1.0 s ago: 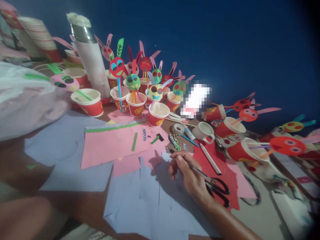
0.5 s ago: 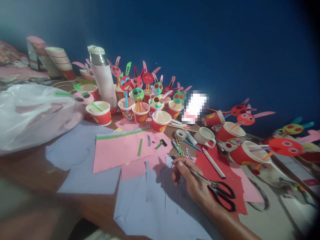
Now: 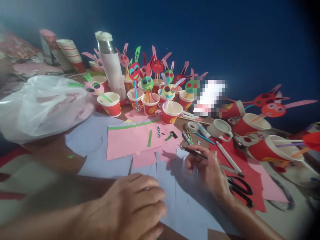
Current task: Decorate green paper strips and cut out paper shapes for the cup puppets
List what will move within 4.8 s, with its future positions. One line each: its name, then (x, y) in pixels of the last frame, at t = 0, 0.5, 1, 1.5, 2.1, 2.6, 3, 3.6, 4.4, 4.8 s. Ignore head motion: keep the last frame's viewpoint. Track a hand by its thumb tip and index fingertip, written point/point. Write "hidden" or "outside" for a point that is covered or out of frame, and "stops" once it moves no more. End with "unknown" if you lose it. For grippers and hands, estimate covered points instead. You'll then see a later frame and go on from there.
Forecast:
clear pen with black grip and cap: (210, 160) (203, 176) (191, 202) (199, 202) (200, 205) (199, 203) (198, 205) (197, 202) (199, 190) (201, 189)
left hand: outside/(158, 227) (156, 210)/(159, 185) (152, 218)/(158, 192) (152, 218)/(157, 194) (152, 216)/(157, 195) stops
right hand: (210, 148)/(189, 149) (188, 167)/(179, 164) (170, 193)/(172, 190) (169, 190)/(175, 196) (169, 193)/(175, 199) (169, 189)/(175, 196) (170, 192)/(175, 200) (169, 189)/(174, 197) (174, 181)/(174, 182) (172, 182)/(174, 187)

